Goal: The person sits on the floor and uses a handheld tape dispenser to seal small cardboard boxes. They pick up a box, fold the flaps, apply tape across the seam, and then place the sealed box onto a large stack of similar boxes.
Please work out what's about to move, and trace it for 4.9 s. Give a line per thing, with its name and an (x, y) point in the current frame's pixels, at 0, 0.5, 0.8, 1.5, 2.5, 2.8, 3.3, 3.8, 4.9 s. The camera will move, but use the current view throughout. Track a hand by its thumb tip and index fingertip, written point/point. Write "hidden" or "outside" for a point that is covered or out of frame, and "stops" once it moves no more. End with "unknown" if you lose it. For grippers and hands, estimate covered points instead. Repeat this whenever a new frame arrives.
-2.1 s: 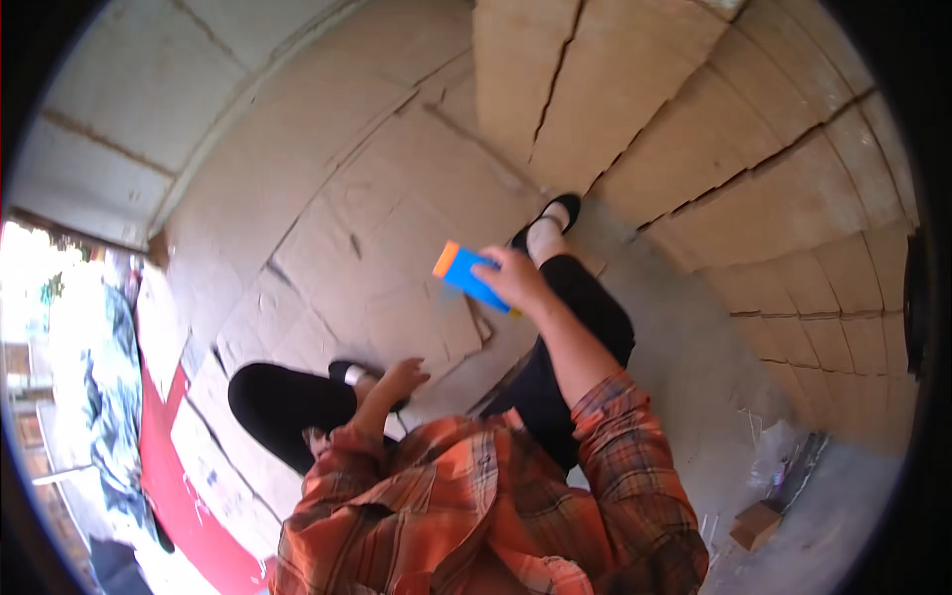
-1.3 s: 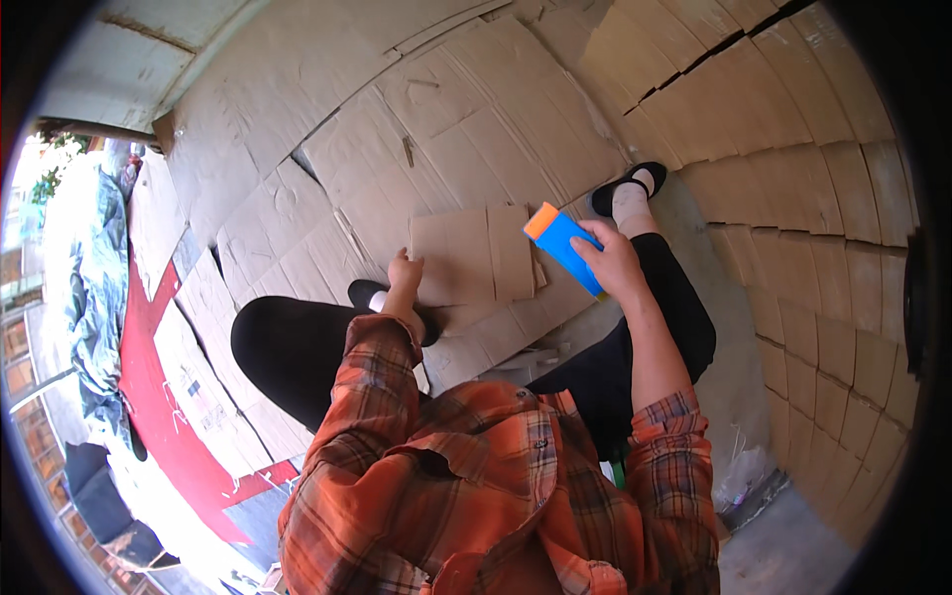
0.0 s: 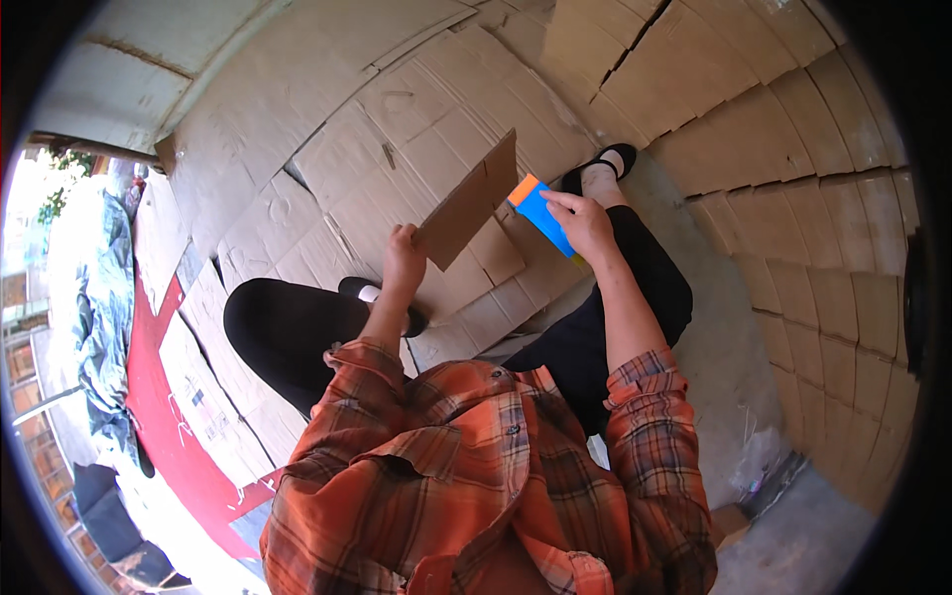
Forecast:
blue and orange tape dispenser: (543, 213) (569, 206) (520, 243) hidden (514, 303) (529, 269) (525, 257) (530, 255) (530, 263)
small brown cardboard box: (467, 199) (448, 217) (470, 248) (500, 255) (479, 270) (484, 254) stops
left hand: (421, 244)/(416, 236) (370, 224)/(373, 213) (415, 216)/(423, 208) (493, 245)/(478, 226) (474, 275)/(458, 231) (456, 273)/(450, 224) (478, 280)/(497, 257) (476, 304)/(480, 303) (479, 271)/(486, 235)
right hand: (550, 205)/(546, 195) (571, 196)/(570, 189) (511, 239)/(520, 236) (508, 257)/(522, 259) (491, 282)/(503, 281) (518, 239)/(527, 244) (506, 226)/(523, 236) (509, 230)/(526, 237) (504, 234)/(524, 241)

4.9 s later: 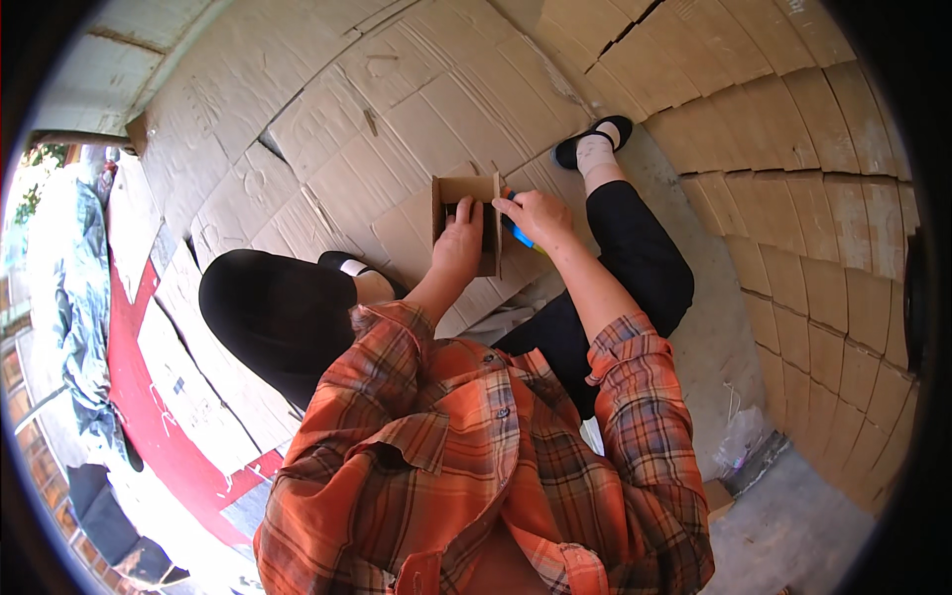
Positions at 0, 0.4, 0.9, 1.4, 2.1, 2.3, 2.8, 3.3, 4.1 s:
blue and orange tape dispenser: (522, 235) (520, 233) (520, 232) (510, 239) (518, 242) (517, 243) (511, 244) (511, 245) (503, 179)
left hand: (467, 243)/(475, 205) (491, 235)/(481, 194) (487, 221)/(488, 206) (479, 229)/(475, 211) (467, 238)/(447, 196) (464, 238)/(445, 194) (484, 243)/(461, 199) (485, 244)/(466, 202) (477, 245)/(469, 209)
right hand: (495, 204)/(516, 211) (490, 203)/(514, 208) (491, 207)/(514, 214) (482, 214)/(507, 216) (490, 215)/(508, 219) (489, 216)/(508, 220) (482, 219)/(504, 225) (484, 218)/(501, 219) (515, 178)/(521, 148)

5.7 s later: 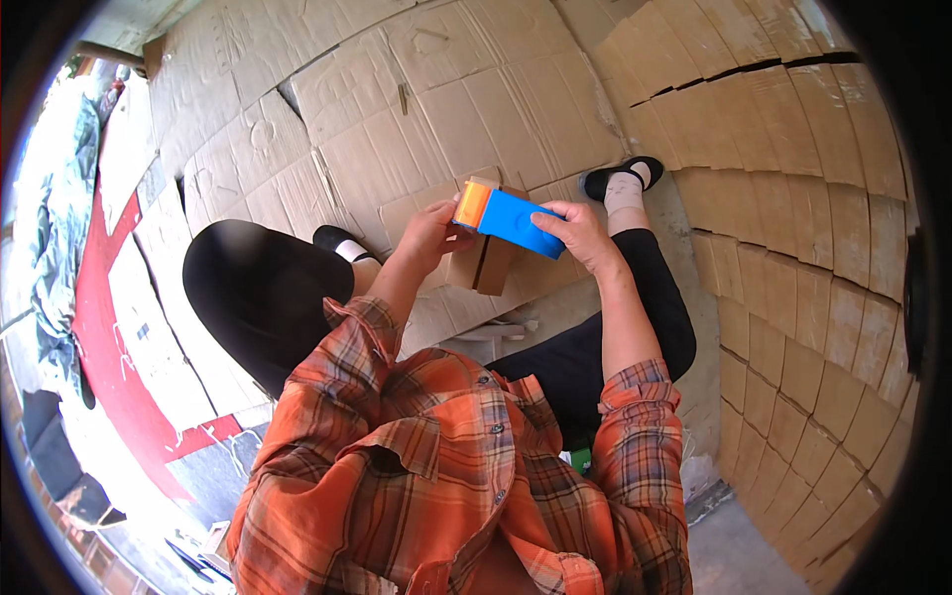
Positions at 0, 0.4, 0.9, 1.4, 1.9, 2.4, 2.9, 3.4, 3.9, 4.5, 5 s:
blue and orange tape dispenser: (510, 219) (513, 220) (513, 220) (516, 219) (530, 226) (526, 226) (520, 227) (522, 222) (516, 219) (498, 204) (493, 204)
small brown cardboard box: (485, 245) (485, 245) (485, 245) (485, 245) (485, 245) (485, 245) (487, 245) (487, 249) (485, 248) (472, 225) (474, 221)
left hand: (454, 196)/(469, 208) (461, 199)/(466, 205) (461, 198)/(462, 206) (463, 202)/(460, 211) (473, 203)/(470, 211) (471, 204)/(469, 213) (469, 220)/(466, 204) (460, 240)/(480, 213) (490, 250)/(468, 222) (466, 247)/(460, 192) (472, 248)/(474, 210)
right hand: (534, 217)/(530, 216) (535, 219)/(533, 218) (529, 221)/(532, 218) (531, 217)/(537, 215) (552, 223)/(552, 225) (543, 223)/(546, 221) (534, 223)/(543, 225) (537, 220)/(543, 223) (529, 214)/(539, 217) (507, 197)/(525, 211) (501, 199)/(515, 213)

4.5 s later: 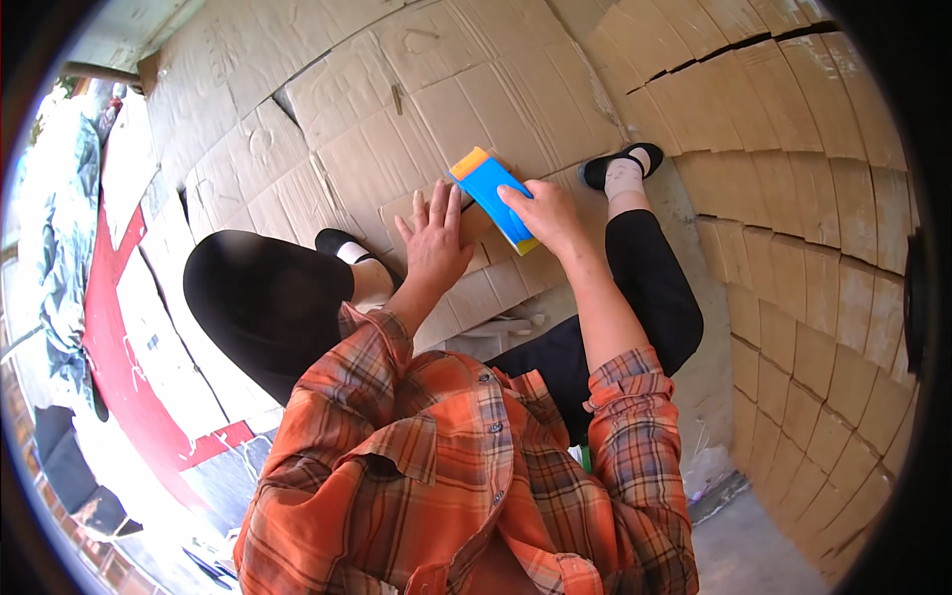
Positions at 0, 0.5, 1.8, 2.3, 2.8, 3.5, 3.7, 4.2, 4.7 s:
blue and orange tape dispenser: (495, 198) (491, 198) (493, 197) (512, 217) (549, 262) (547, 259) (537, 249) (522, 234) (521, 230)
small brown cardboard box: (464, 217) (464, 216) (463, 202) (464, 195) (475, 195) (476, 193) (476, 192) (472, 186) (472, 183)
left hand: (467, 243)/(458, 188) (473, 244)/(472, 205) (478, 234)/(468, 199) (474, 227)/(465, 194) (475, 226)/(468, 193) (476, 227)/(470, 194) (476, 227)/(470, 193) (468, 224)/(465, 189) (466, 222)/(462, 188)
right hand: (504, 190)/(524, 203) (498, 192)/(514, 206) (499, 187)/(513, 210) (521, 218)/(540, 238) (561, 267)/(577, 286) (555, 262)/(563, 273) (543, 251)/(553, 261) (527, 230)/(536, 246) (524, 221)/(537, 237)

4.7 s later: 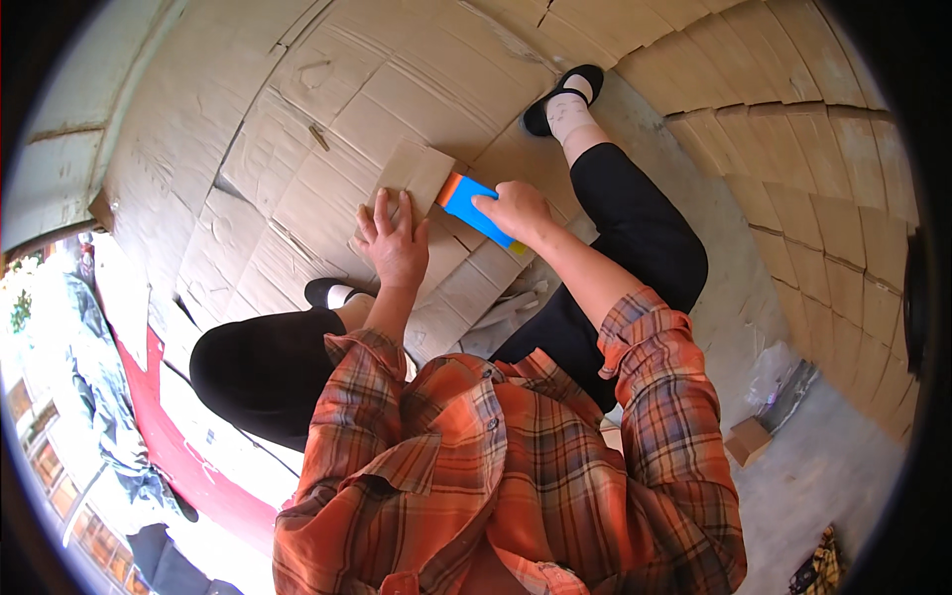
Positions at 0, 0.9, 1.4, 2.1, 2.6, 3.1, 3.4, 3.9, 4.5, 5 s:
blue and orange tape dispenser: (480, 211) (483, 242) (463, 252) (460, 252) (460, 268) (493, 213) (477, 203) (470, 207) (472, 206) (462, 220)
left hand: (426, 225)/(407, 196) (433, 229)/(401, 194) (440, 226)/(389, 189) (439, 224)/(389, 190) (441, 224)/(391, 191) (423, 217)/(373, 199) (381, 202)/(417, 204) (387, 206)/(416, 208) (391, 206)/(415, 203) (400, 208)/(414, 211)
right hand: (478, 202)/(500, 210) (476, 225)/(489, 194) (450, 230)/(459, 174) (449, 229)/(459, 176) (448, 249)/(453, 197) (491, 210)/(498, 184) (496, 197)/(486, 173) (481, 205)/(491, 194) (483, 202)/(499, 193) (474, 215)/(489, 209)

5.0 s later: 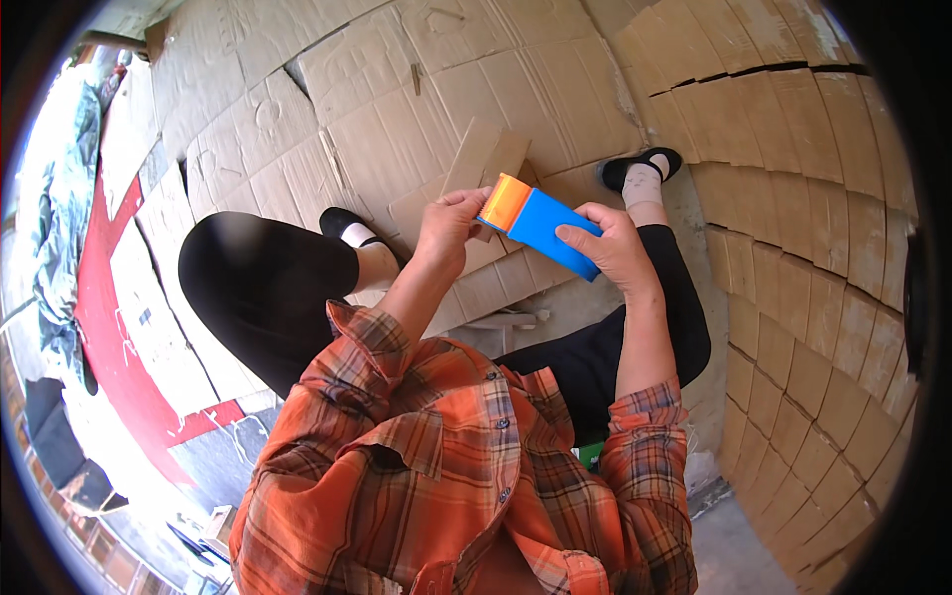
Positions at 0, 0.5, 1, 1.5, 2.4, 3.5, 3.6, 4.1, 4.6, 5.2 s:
blue and orange tape dispenser: (541, 226) (510, 231) (507, 224) (508, 224) (511, 222) (542, 244) (536, 240) (539, 228) (514, 240) (483, 277)
left hand: (484, 186)/(492, 195) (422, 174)/(421, 177) (441, 187)/(442, 189) (427, 211)/(450, 187) (468, 228)/(471, 171) (461, 226)/(465, 167) (461, 227)/(465, 167) (458, 228)/(459, 167) stops
right hand: (559, 229)/(565, 230) (522, 231)/(537, 231) (512, 221)/(537, 222) (515, 220)/(539, 223) (520, 222)/(533, 222) (547, 246)/(561, 242) (542, 242)/(555, 237) (536, 224)/(552, 224) (517, 229)/(525, 225) (476, 262)/(503, 205)

